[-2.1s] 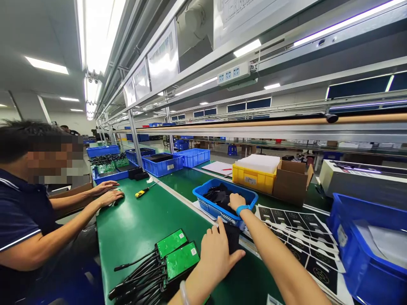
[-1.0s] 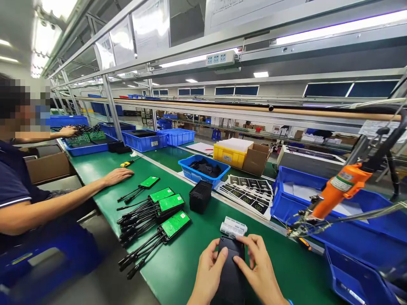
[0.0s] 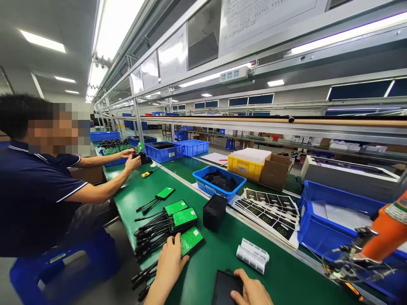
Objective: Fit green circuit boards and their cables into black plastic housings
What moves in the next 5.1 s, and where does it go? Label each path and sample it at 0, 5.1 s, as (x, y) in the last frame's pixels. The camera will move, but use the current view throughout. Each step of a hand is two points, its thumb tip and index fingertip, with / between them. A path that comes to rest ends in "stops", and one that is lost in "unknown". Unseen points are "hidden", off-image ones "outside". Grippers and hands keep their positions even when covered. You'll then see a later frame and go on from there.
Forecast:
black plastic housing: (227, 289) outside
right hand: (233, 294)/(232, 279) outside

